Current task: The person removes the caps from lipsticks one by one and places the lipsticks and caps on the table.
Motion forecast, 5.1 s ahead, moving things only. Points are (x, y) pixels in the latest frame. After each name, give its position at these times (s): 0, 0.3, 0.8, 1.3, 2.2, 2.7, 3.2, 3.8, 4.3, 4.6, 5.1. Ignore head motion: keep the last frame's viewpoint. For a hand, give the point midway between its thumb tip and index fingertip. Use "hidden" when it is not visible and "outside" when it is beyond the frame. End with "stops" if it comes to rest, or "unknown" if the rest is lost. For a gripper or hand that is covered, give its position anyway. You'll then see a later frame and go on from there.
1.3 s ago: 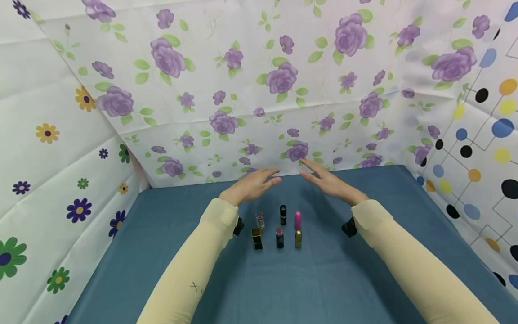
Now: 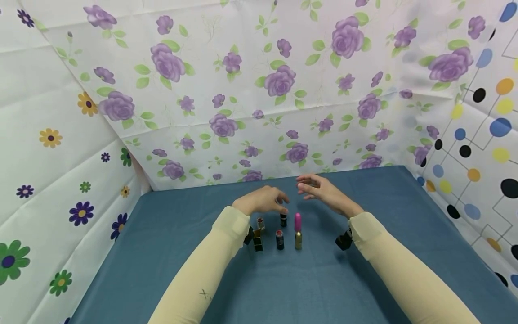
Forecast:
black lipstick base: (283, 222) (283, 222) (284, 222) (284, 208) (288, 195) (285, 190) (287, 185) (284, 178) (283, 186) (291, 182) (319, 174)
black lipstick cap: (283, 213) (284, 211) (283, 210) (281, 197) (284, 182) (285, 176) (286, 172) (282, 163) (275, 162) (272, 161) (295, 171)
left hand: (286, 207) (286, 210) (284, 211) (283, 198) (285, 178) (288, 166) (288, 161) (284, 153) (276, 153) (273, 152) (295, 165)
right hand: (293, 182) (293, 183) (290, 187) (288, 190) (281, 188) (280, 182) (281, 177) (278, 171) (276, 184) (283, 181) (311, 172)

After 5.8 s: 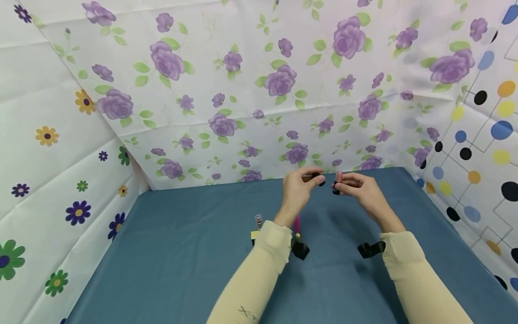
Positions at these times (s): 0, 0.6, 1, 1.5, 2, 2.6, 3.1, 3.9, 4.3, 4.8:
black lipstick base: (338, 184) (348, 194) (349, 199) (350, 209) stops
black lipstick cap: (319, 180) (330, 197) (333, 205) (334, 210) (334, 214) (336, 215) (336, 215) (338, 215) stops
left hand: (320, 173) (335, 191) (337, 199) (339, 205) (337, 208) (339, 210) (340, 208) (341, 193) (339, 186) (321, 181)
right hand: (330, 181) (341, 191) (343, 197) (344, 206) (341, 211) (343, 212) (342, 208) (348, 194) (347, 189) (337, 186)

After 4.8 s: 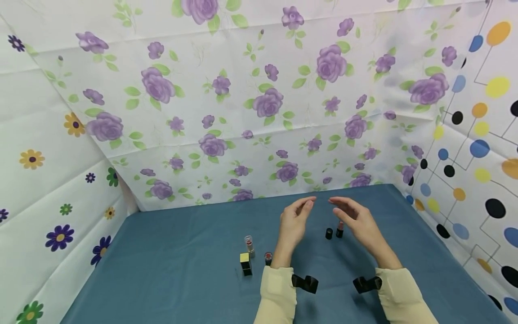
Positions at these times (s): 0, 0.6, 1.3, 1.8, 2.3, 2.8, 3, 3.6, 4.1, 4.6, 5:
pink lipstick base: (288, 249) (288, 249) (288, 249) (288, 249) (288, 249) (288, 247) (289, 243) (288, 234) (285, 228) (281, 222) (276, 218)
pink lipstick cap: (288, 240) (288, 240) (288, 240) (288, 240) (289, 239) (287, 236) (287, 231) (287, 218) (285, 211) (279, 206) (274, 201)
left hand: (310, 198) (298, 207) (292, 224) (292, 234) (289, 237) (286, 234) (287, 231) (287, 213) (286, 203) (279, 198) (274, 193)
right hand: (327, 202) (309, 211) (298, 225) (292, 232) (290, 233) (287, 235) (285, 235) (282, 225) (279, 219) (274, 214) (270, 210)

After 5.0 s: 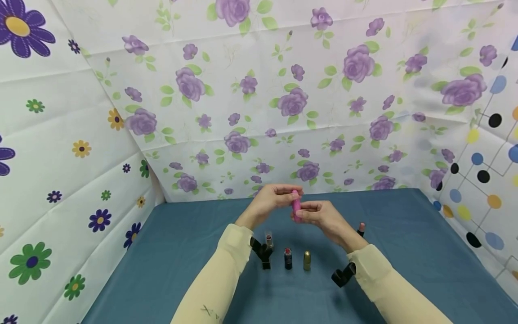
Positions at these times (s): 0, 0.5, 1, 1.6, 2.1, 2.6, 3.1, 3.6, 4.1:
pink lipstick base: (297, 215) (297, 213) (296, 214) (299, 217) (305, 214) (320, 206) (326, 201) (334, 202) (347, 205)
pink lipstick cap: (295, 199) (295, 197) (294, 199) (288, 191) (289, 192) (296, 193) (298, 193) (316, 201) (334, 214)
left hand: (296, 190) (295, 189) (294, 191) (288, 184) (289, 183) (296, 185) (299, 186) (315, 193) (335, 206)
right hand: (291, 207) (290, 206) (289, 208) (293, 215) (299, 214) (313, 206) (319, 200) (326, 202) (339, 204)

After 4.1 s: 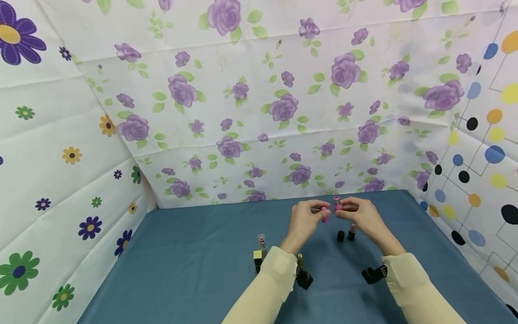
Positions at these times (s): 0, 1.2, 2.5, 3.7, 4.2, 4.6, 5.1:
pink lipstick base: (338, 206) (360, 234) (359, 241) stops
pink lipstick cap: (325, 215) (348, 242) stops
left hand: (326, 207) (349, 237) (348, 240) (344, 218) (323, 209) (308, 207) (303, 220)
right hand: (330, 206) (354, 236) (355, 243) (360, 204) (348, 197) (325, 204) (309, 224)

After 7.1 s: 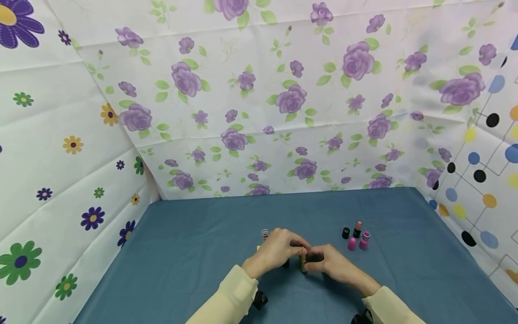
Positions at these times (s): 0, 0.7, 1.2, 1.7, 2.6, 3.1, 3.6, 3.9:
gold lipstick base: (303, 267) (303, 256) (303, 252) (303, 246) (299, 240) (302, 237) (297, 233) (287, 225)
gold lipstick cap: (303, 256) (302, 244) (303, 237) (301, 228) (295, 221) (287, 214) (279, 216) (267, 215)
left hand: (305, 248) (303, 232) (303, 227) (303, 222) (293, 211) (285, 204) (280, 206) (268, 206)
right hand: (296, 258) (297, 246) (295, 242) (295, 239) (293, 239) (295, 237) (291, 233) (282, 227)

